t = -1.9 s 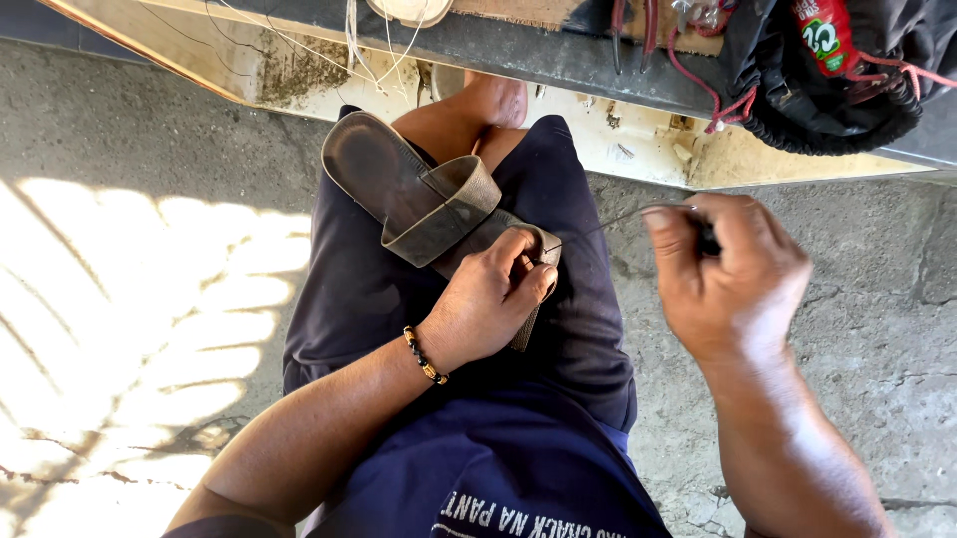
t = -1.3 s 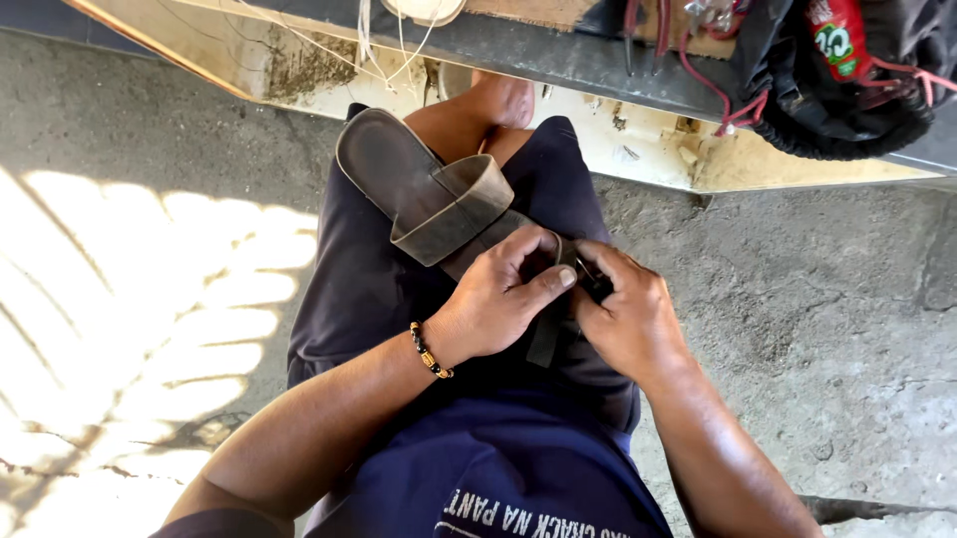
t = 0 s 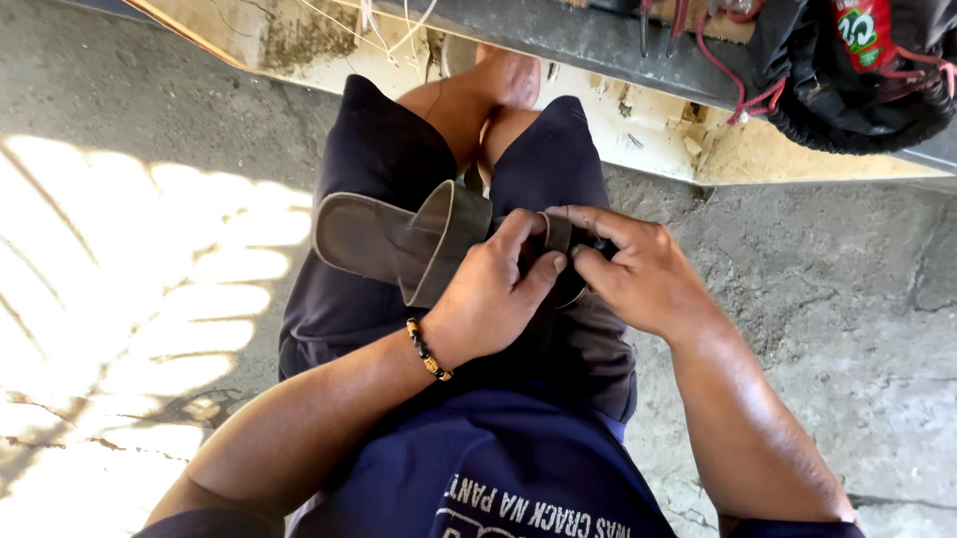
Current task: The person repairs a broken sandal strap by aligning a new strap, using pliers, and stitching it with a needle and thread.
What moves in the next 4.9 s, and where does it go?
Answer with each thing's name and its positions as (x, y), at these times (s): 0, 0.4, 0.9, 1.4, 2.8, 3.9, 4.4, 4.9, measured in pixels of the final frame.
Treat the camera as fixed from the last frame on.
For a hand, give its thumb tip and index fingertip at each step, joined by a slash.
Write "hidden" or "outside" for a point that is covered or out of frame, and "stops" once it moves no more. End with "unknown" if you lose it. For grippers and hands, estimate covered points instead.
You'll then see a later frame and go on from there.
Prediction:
brown leather sandal: (444, 247) (448, 224) (439, 230) (435, 230) (427, 222) stops
stitching awl with red and black handle: (595, 245) (664, 257) (595, 255) (633, 270) (592, 275) (594, 267) (589, 270) (567, 259)
left hand: (554, 257)/(547, 240) (551, 254)/(550, 226) (535, 275)/(537, 249) (534, 269)/(534, 242) (524, 246)/(534, 244) (533, 247)/(532, 242) stops
right hand: (578, 252)/(551, 213) (636, 252)/(643, 197) (580, 257)/(560, 212) (613, 271)/(595, 275) (568, 267)/(550, 235) (578, 262)/(554, 240) (573, 271)/(552, 248) (576, 263)/(549, 245)

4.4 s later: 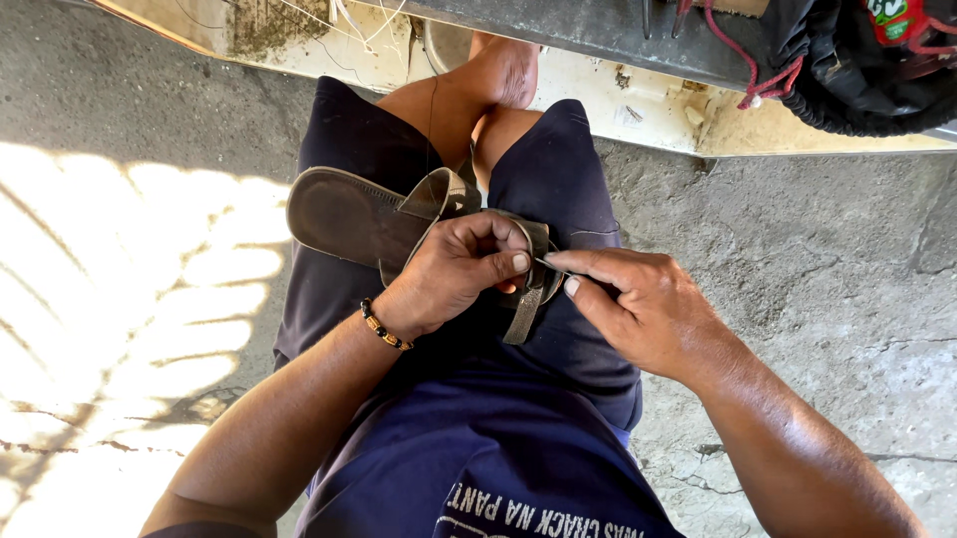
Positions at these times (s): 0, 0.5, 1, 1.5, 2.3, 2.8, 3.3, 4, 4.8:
stitching awl with red and black handle: (589, 279) (566, 267) (606, 277) (597, 272) (586, 297) (585, 297) (570, 277) (549, 273) (582, 290)
right hand: (573, 281)/(549, 256) (575, 272)/(547, 253) (585, 278)/(555, 249) (590, 272)/(545, 254) (562, 282)/(539, 275) (555, 278)/(543, 276) (558, 296)/(538, 282) (547, 277)/(542, 276) (545, 271)/(544, 273)

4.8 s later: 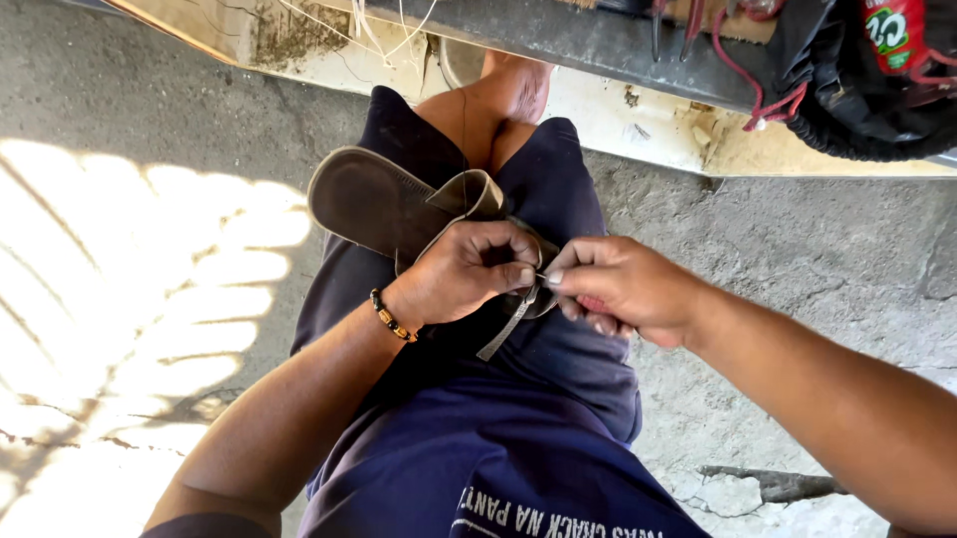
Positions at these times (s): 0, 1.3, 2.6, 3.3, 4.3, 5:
stitching awl with red and black handle: (588, 300) (589, 281) (611, 284) (623, 316) (624, 297) (853, 377)
right hand: (552, 281)/(551, 283) (577, 276)/(573, 272) (581, 266)/(608, 253) (602, 316)/(586, 283) (602, 289)/(590, 270) (901, 379)/(814, 407)

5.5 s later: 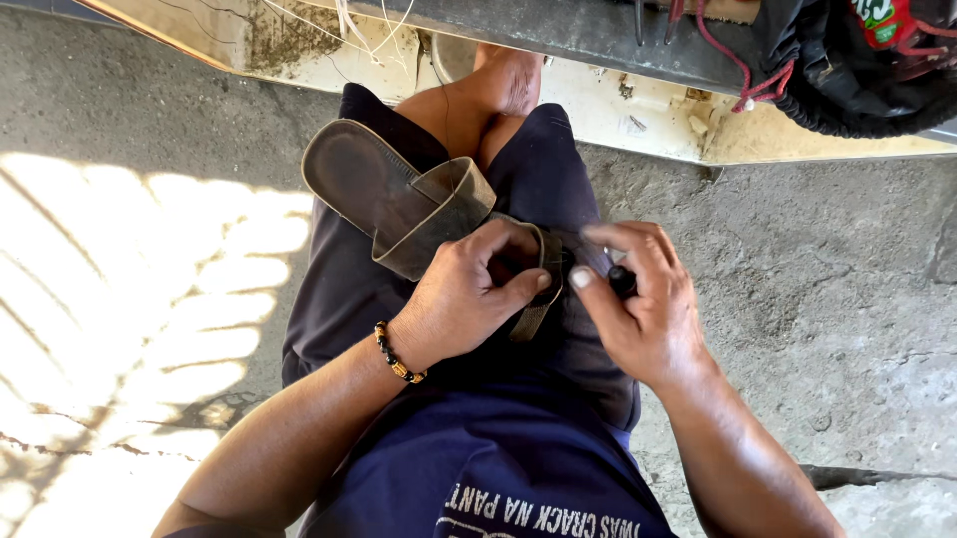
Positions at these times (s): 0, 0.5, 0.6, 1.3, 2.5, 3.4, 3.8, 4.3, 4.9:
stitching awl with red and black handle: (619, 278) (591, 291) (589, 285) (600, 284) (650, 300) (597, 278) (607, 286) (601, 288) (630, 280)
left hand: (542, 272)/(538, 249) (545, 272)/(559, 236) (545, 269)/(560, 237) (540, 264)/(549, 241) (541, 265)/(548, 243) (524, 288)/(524, 283) (528, 281)/(531, 259) (527, 281)/(547, 278) (538, 279)/(549, 270)
right hand: (579, 269)/(590, 230) (577, 289)/(571, 268) (576, 282)/(569, 266) (575, 296)/(571, 259) (614, 298)/(608, 297) (567, 279)/(567, 271) (569, 278)/(570, 268) (564, 276)/(561, 270) (622, 286)/(601, 276)

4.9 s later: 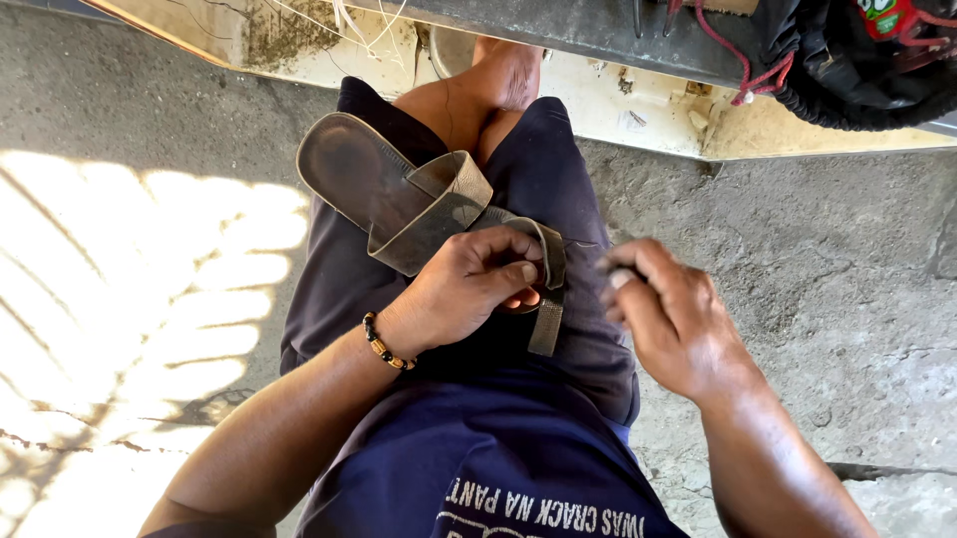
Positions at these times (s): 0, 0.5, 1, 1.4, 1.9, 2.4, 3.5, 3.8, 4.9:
brown leather sandal: (428, 215) (427, 216) (427, 215) (425, 214) (423, 212) (424, 207) (427, 207) (433, 201) (448, 214)
stitching awl with red and black handle: (628, 275) (605, 296) (607, 302) (597, 302) (571, 296) hidden (584, 268) (578, 278) (598, 286)
left hand: (535, 275)/(547, 266) (534, 265)/(539, 258) (534, 271)/(534, 263) (530, 278)/(530, 267) (528, 283)/(524, 272) (523, 276)/(520, 268) (542, 277)/(541, 264) (504, 274)/(497, 263) (544, 283)/(561, 268)
right hand: (620, 281)/(599, 271) (582, 289)/(565, 259) (578, 293)/(554, 263) (573, 295)/(544, 267) (559, 299)/(536, 282) (563, 296)/(538, 276) (572, 279)/(558, 279) (586, 286)/(585, 275) (576, 277)/(597, 282)

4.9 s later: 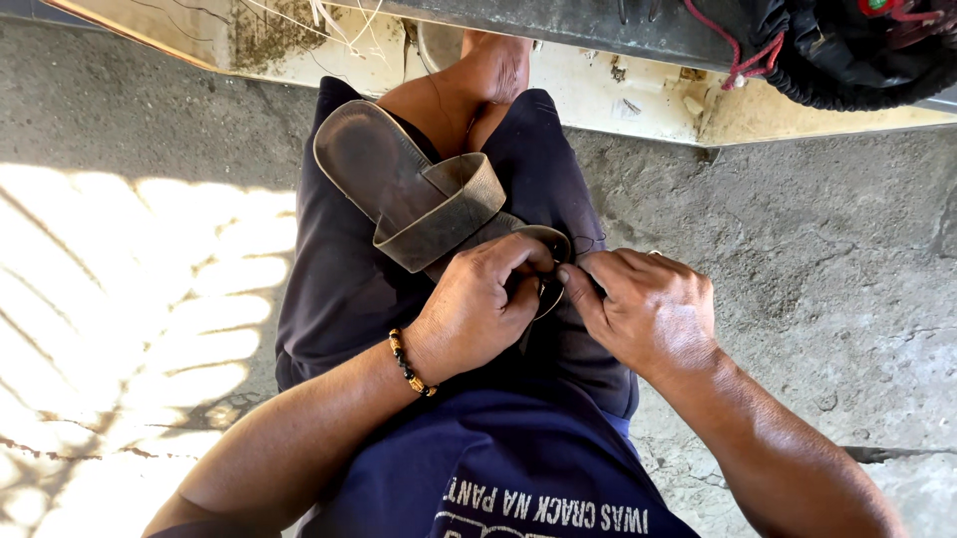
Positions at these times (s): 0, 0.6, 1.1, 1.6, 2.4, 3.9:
brown leather sandal: (435, 211) (436, 209) (441, 208) (439, 209) (437, 208) (420, 248)
stitching awl with red and black handle: (589, 278) (625, 272) (616, 282) (623, 285) (889, 336) (601, 261)
left hand: (535, 277)/(551, 261) (545, 272)/(558, 251) (523, 300)/(557, 260) (480, 336)/(546, 263) (496, 296)/(520, 256) (500, 286)/(502, 262)
right hand: (567, 270)/(588, 274) (575, 274)/(631, 273) (609, 287)/(585, 282) (601, 279)/(591, 262) outside (571, 254)/(565, 239)

